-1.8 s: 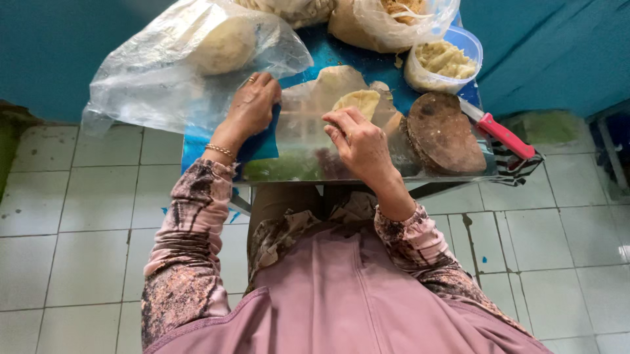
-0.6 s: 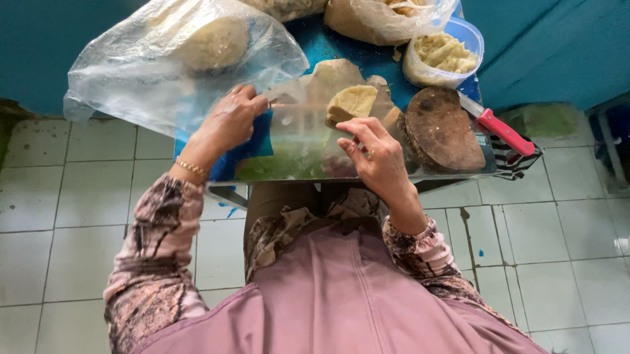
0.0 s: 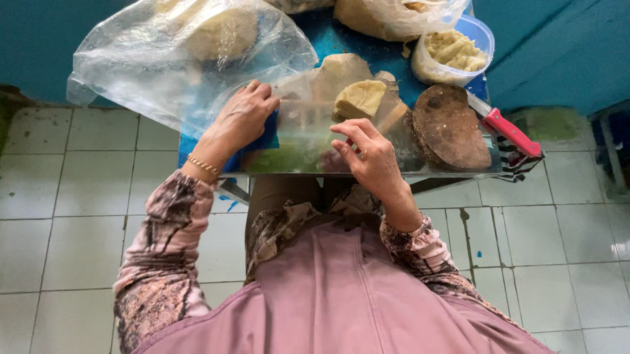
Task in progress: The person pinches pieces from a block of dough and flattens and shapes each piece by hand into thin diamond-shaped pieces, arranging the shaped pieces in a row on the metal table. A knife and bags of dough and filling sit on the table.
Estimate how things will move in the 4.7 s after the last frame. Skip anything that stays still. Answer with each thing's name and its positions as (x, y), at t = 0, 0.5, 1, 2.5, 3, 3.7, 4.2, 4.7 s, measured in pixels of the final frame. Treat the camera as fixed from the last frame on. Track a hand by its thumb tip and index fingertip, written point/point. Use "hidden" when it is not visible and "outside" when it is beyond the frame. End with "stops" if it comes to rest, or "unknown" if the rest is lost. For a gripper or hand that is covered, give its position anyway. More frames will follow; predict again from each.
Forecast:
strip of blue plastic film: (263, 134) (257, 148) (249, 216) (171, 233) stops
left hand: (263, 115)/(271, 110) (243, 176)/(256, 167) (226, 235)/(227, 233) (256, 153)/(257, 150) (244, 152)/(247, 147) (244, 185)/(242, 185) (232, 152)/(208, 123) (251, 97)/(249, 97)
right hand: (334, 144)/(332, 128) (347, 147)/(347, 132) (291, 174)/(285, 147) (323, 160)/(320, 149) (324, 159)/(320, 147) (286, 148)/(281, 135) (259, 127)/(270, 86) (252, 180)/(252, 122)

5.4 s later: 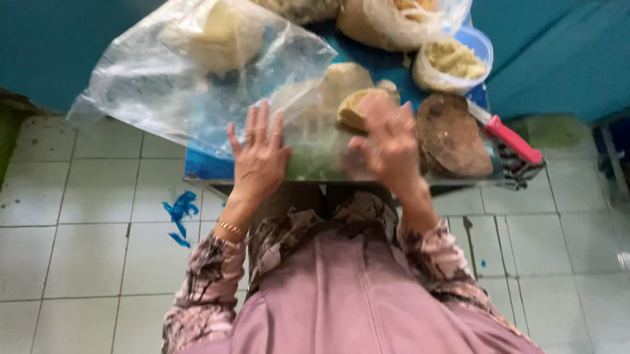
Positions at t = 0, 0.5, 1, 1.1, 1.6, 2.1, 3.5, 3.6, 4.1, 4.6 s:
wedge-shaped stack of dough sheets: (358, 108) (358, 108) (361, 104) (370, 104) (361, 109) (361, 108) (338, 81) (338, 79) (327, 59) (340, 66)
thin dough sheet: hidden hidden hidden hidden hidden hidden (365, 73) (378, 71) (354, 99) (353, 100)
left hand: (287, 144)/(276, 110) (256, 142)/(250, 116) (353, 96)/(348, 92) (363, 99)/(353, 99) (278, 108)/(254, 67) (289, 97)/(270, 64) (343, 70)/(335, 57) (339, 68)/(331, 56) (314, 53)/(319, 45) (323, 72)/(332, 49)
right hand: (343, 149)/(353, 114) (305, 218)/(299, 188) (361, 125)/(367, 91) (380, 106)/(390, 82) (369, 115)/(385, 88) (349, 128)/(375, 87) (381, 65)/(379, 65) (400, 63)/(397, 63) (361, 126)/(350, 100) (366, 105)/(362, 93)

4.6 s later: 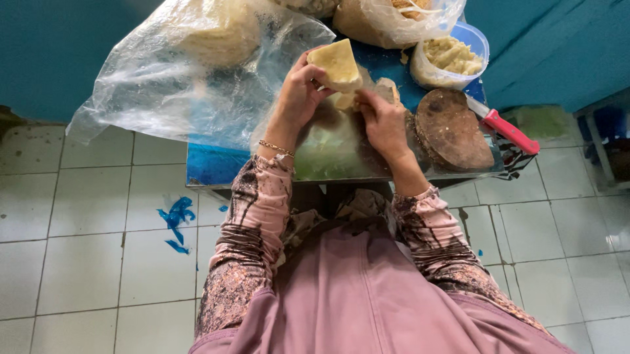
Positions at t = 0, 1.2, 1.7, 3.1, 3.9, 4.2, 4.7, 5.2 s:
wedge-shaped stack of dough sheets: (336, 65) (339, 68) (342, 68) (341, 65) (344, 77) (343, 78) (336, 80) (318, 58)
left hand: (319, 71)/(327, 48) (324, 77)/(333, 48) (333, 73)/(334, 48) (332, 65)/(329, 42) (340, 79)/(342, 58) (344, 85)/(345, 59) (338, 78)/(333, 61) (312, 57)/(306, 42)
right hand: (363, 103)/(359, 91) (354, 116)/(353, 108) (362, 123)/(365, 111) (377, 50)/(384, 45) (362, 78)/(359, 75) (358, 79)/(360, 79) (378, 76)/(375, 65) (373, 98)/(370, 86)

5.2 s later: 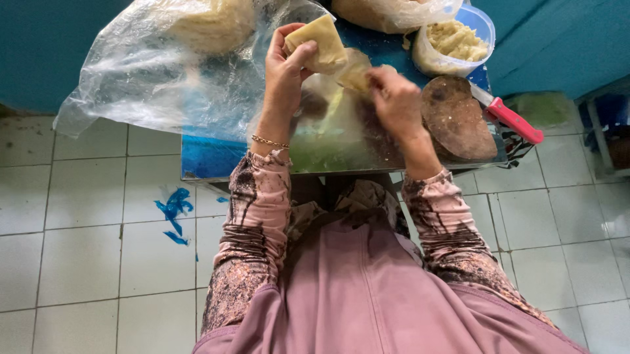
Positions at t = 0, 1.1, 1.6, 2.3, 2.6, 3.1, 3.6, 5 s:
wedge-shaped stack of dough sheets: (317, 44) (339, 72) (322, 49) (327, 54) (343, 63) (343, 61) (339, 72) (343, 69)
thin dough sheet: (354, 73) hidden (361, 89) stops
thin dough sheet: hidden (362, 76) (359, 99) (361, 105) stops
thin dough sheet: hidden hidden hidden hidden hidden (350, 69) (365, 66) (365, 119)
left hand: (311, 43)/(304, 27) (340, 71)/(337, 54) (315, 48)/(310, 31) (321, 52)/(319, 36) (331, 62)/(337, 45) (348, 70)/(343, 48) (338, 73)/(338, 50) (351, 77)/(347, 54)
right hand: (374, 86)/(370, 73) (381, 60)/(375, 62) (372, 117)/(367, 106) (373, 125)/(363, 112) (350, 84)/(356, 66) (350, 81)/(355, 70) (386, 61)/(383, 60) (363, 75)/(364, 75)

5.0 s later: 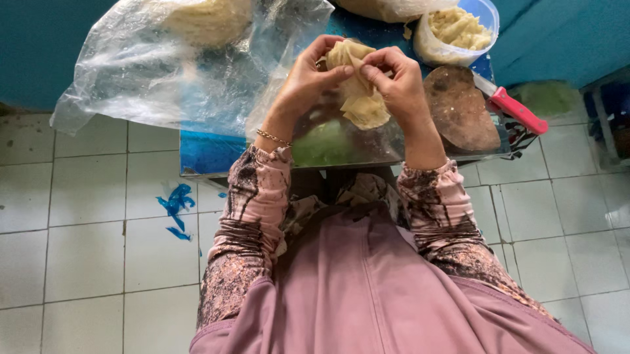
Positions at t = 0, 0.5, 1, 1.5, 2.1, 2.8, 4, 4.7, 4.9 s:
wedge-shaped stack of dough sheets: (344, 61) (331, 46) (331, 47) (349, 57) (345, 68) (346, 65) (344, 69) (325, 40) (324, 40)
thin dough sheet: (356, 65) (403, 86) (364, 125) stops
thin dough sheet: hidden hidden hidden (356, 65) (361, 77) (357, 77) (359, 75) (374, 131) (369, 135)
left hand: (352, 69)/(347, 45) (324, 49)/(319, 26) (323, 48)/(318, 26) (345, 64)/(344, 41) (352, 74)/(349, 52) (351, 72)/(350, 50) (345, 66)/(347, 52) (306, 39)/(306, 21) (305, 39)/(305, 21)
right hand: (363, 67)/(365, 66) (408, 87)/(408, 85) (368, 143)/(366, 131) (353, 75)/(361, 62) (372, 67)/(366, 66) (360, 70)/(361, 69) (366, 68)/(373, 67) (375, 135)/(378, 132) (353, 151)/(357, 145)

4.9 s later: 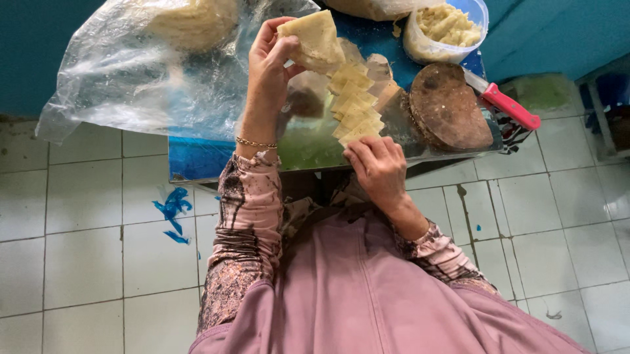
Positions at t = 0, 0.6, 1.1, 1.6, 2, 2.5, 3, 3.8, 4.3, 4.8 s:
wedge-shaped stack of dough sheets: (313, 40) (313, 43) (310, 44) outside (258, 40) (254, 44) stops
white plastic spoon: hidden hidden hidden outside outside (383, 1) outside outside stops
left hand: (293, 39)/(293, 21) (293, 41)/(293, 22) (289, 43)/(293, 25) outside (244, 27)/(245, 12) (313, 149)/(318, 133) (336, 167)/(338, 155) (340, 172)/(344, 159) stops
right hand: (346, 151)/(350, 145) (358, 144)/(358, 138) (355, 155)/(357, 143) (358, 231)/(317, 180) (470, 75)/(456, 49) outside/(405, 0) outside (440, 80)/(442, 69) (448, 67)/(451, 64) (450, 76)/(455, 52)

